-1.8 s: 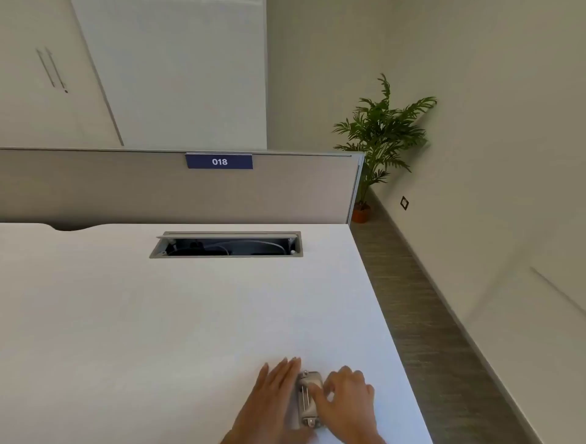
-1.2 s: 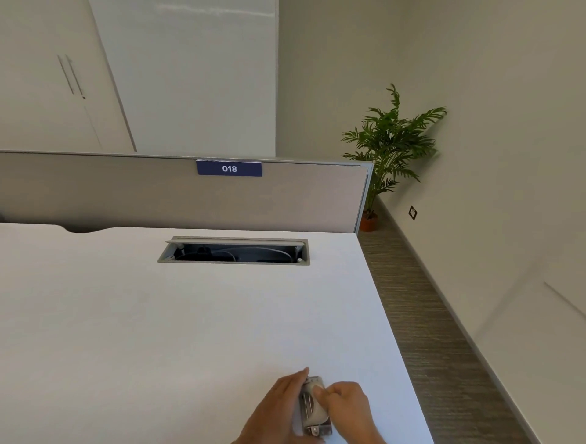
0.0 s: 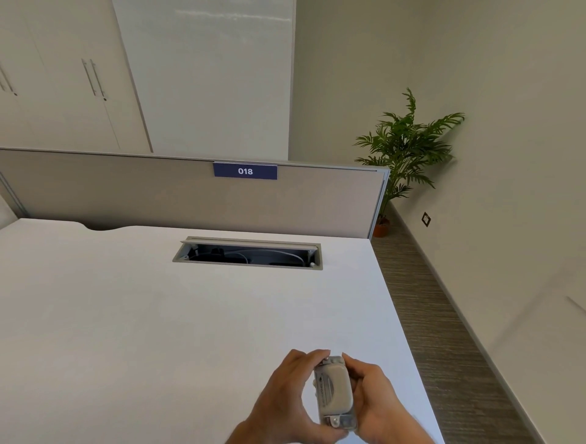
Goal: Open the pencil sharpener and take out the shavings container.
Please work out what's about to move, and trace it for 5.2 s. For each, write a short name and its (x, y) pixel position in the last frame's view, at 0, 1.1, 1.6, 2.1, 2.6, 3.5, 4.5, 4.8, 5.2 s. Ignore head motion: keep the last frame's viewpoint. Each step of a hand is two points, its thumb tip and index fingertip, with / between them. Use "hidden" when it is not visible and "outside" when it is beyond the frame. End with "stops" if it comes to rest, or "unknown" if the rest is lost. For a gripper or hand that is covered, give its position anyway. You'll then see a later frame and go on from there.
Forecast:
grey metal sharpener body (hole-punch style): (334, 392) (323, 365) (330, 374) (334, 373) (334, 369) (352, 338) (346, 351) (348, 348) (353, 354)
left hand: (349, 432)/(334, 352) (341, 398)/(312, 331) (343, 407)/(322, 335) (312, 337)/(325, 349) (313, 338)/(326, 345) (334, 359)/(346, 364) (360, 384)/(346, 312) (364, 384)/(347, 313) (369, 388)/(353, 318)
right hand: (339, 359)/(322, 371) (339, 372)/(317, 383) (328, 372)/(336, 381) (332, 373)/(345, 381) (331, 369)/(344, 378) (353, 329)/(348, 329) (347, 344)/(341, 344) (363, 327)/(341, 334) (359, 331)/(328, 339)

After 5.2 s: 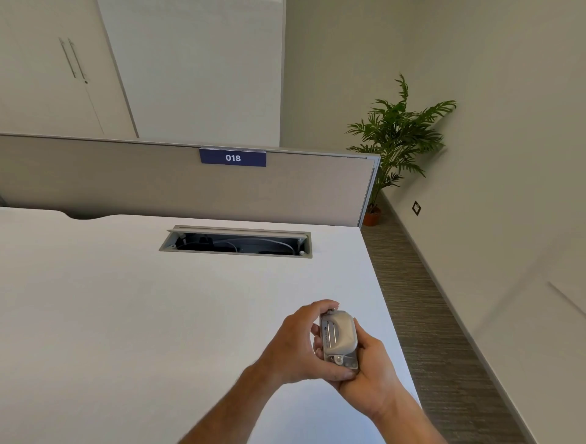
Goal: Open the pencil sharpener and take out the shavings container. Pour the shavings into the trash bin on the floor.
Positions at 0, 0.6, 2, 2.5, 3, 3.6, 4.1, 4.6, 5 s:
grey metal sharpener body (hole-punch style): (339, 340) (340, 338) (306, 383) (302, 386) stops
clear plastic shavings container: hidden hidden (363, 372) (360, 378) (375, 386) outside outside outside outside
small white shavings: hidden hidden (362, 372) (358, 378) (372, 384) outside outside outside outside
left hand: (353, 373)/(339, 304) (354, 369)/(337, 304) (319, 424)/(307, 353) (316, 431)/(302, 354) (337, 373)/(318, 331) outside/(442, 368) outside/(536, 438) outside outside
right hand: (345, 317)/(314, 326) (345, 318)/(315, 322) (370, 350)/(343, 346) (365, 355)/(340, 350) (382, 365)/(357, 353) outside/(507, 420) outside outside outside

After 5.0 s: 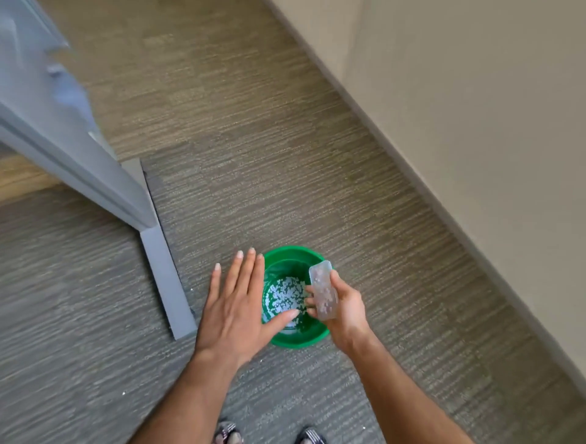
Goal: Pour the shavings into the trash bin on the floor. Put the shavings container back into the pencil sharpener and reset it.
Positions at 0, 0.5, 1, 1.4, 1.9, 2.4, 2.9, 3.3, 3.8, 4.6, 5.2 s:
clear plastic shavings container: (323, 290) (297, 287) (314, 276) outside hidden hidden hidden hidden hidden hidden hidden
left hand: (298, 309)/(257, 254) (281, 309)/(247, 261) (303, 293)/(260, 237) unknown
right hand: (331, 273)/(311, 277) (285, 296)/(311, 271) (309, 265)/(319, 245) outside unknown

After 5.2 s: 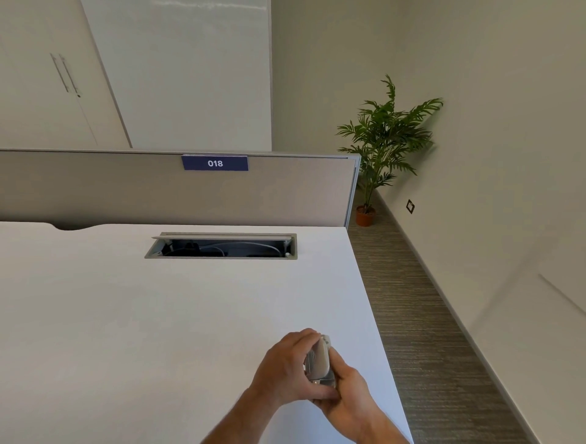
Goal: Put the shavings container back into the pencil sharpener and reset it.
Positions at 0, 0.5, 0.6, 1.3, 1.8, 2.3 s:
grey metal sharpener body (hole-punch style): (319, 360) (325, 363) (325, 365) (328, 373) (318, 380) (317, 390)
left hand: (339, 394)/(323, 336) (303, 347)/(309, 341) (310, 354)/(319, 348) (320, 377)/(321, 353) (307, 384)/(312, 362) (294, 370)/(291, 358)
right hand: (326, 352)/(306, 351) (327, 378)/(312, 353) (328, 382)/(311, 355) (344, 386)/(322, 363) (329, 373)/(328, 378) (320, 389)/(322, 397)

